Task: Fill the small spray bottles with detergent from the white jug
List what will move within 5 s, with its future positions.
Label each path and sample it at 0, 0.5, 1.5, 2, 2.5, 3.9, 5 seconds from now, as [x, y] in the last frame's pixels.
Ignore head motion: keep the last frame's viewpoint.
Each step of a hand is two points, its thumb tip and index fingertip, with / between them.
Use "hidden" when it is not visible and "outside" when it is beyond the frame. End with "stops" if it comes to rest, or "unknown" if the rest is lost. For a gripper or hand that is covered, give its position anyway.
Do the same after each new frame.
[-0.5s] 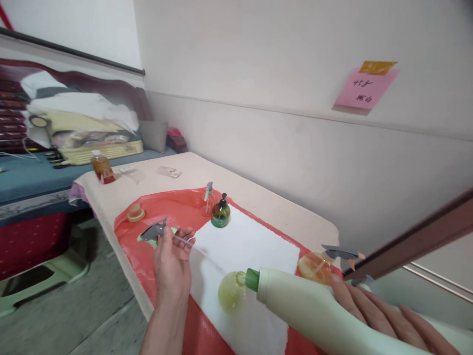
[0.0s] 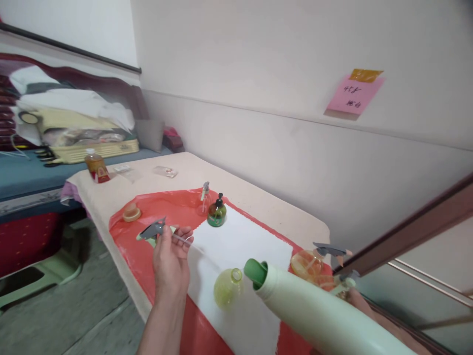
white detergent jug: hidden [348, 254] [258, 231] stops
yellow-green ribbed bottle: [228, 288] [228, 288] [236, 287] [257, 279] [276, 281] [266, 286] [268, 283]
grey and green spray head: [155, 232] [155, 232] [195, 235] [206, 235] [229, 241] [213, 238] [210, 238]
left hand: [166, 225]/[176, 229] [166, 225]/[176, 229] [209, 238]/[213, 234] [221, 241]/[222, 238] [239, 245]/[244, 247] [228, 241]/[228, 245] [233, 241]/[234, 244]

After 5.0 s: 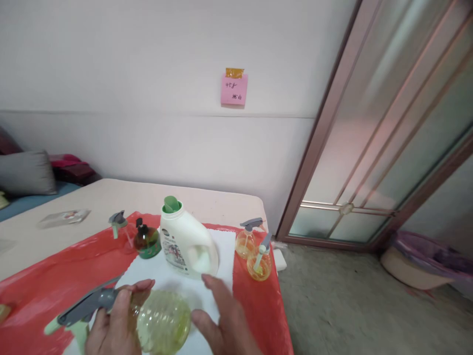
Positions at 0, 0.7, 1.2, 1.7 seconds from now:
yellow-green ribbed bottle: [163, 321] [159, 316] [157, 306] [157, 304]
grey and green spray head: [87, 307] [95, 292] [95, 287] [97, 286]
yellow spray bottle with peach nozzle: [246, 243] [239, 227] [236, 224] [234, 220]
left hand: [132, 286]/[141, 285] [142, 283]/[144, 281] [139, 279]/[140, 279] [137, 279]/[141, 281]
right hand: [197, 305]/[199, 280] [240, 219]/[240, 212] [236, 215]/[237, 209] [236, 207]/[236, 200]

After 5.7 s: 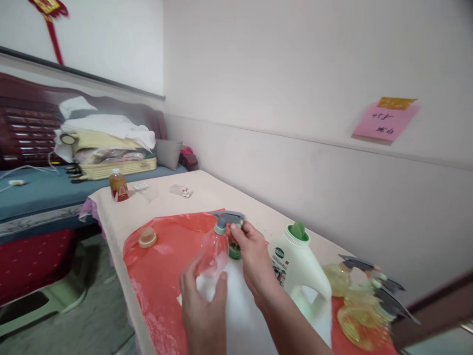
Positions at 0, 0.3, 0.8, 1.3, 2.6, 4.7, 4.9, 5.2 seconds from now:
pink translucent bottle: [213, 258] [286, 312] outside outside [312, 351] outside [277, 344] [262, 341]
grey spray head with mint collar: hidden [327, 283] outside outside [296, 299] [290, 300] [246, 293] [244, 291]
left hand: [218, 272]/[201, 260] [277, 314]/[258, 273] outside/[325, 329] outside [262, 292]/[260, 281] [232, 280]/[230, 269] [202, 272]/[202, 261] [205, 273]/[205, 261]

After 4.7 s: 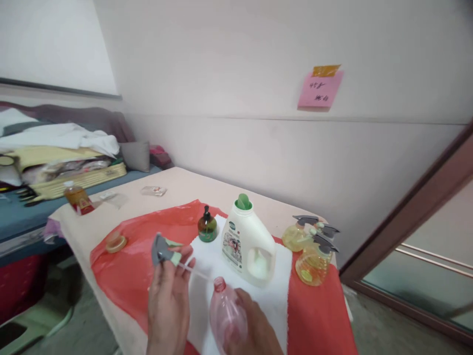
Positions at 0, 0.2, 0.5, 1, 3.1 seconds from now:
white detergent jug: [248, 244] [248, 244] [248, 244] [245, 237] [317, 308]
pink translucent bottle: [227, 317] [235, 301] [222, 303] stops
grey spray head with mint collar: [163, 251] [131, 254] [139, 253] stops
left hand: [169, 256]/[173, 249] [139, 256]/[145, 247] [145, 257]/[150, 247] [144, 254]/[152, 247] [142, 254]/[150, 248]
right hand: [231, 324]/[236, 290] [236, 312]/[243, 283] [222, 325]/[234, 285] [238, 254]/[257, 242] [325, 313]/[301, 284]

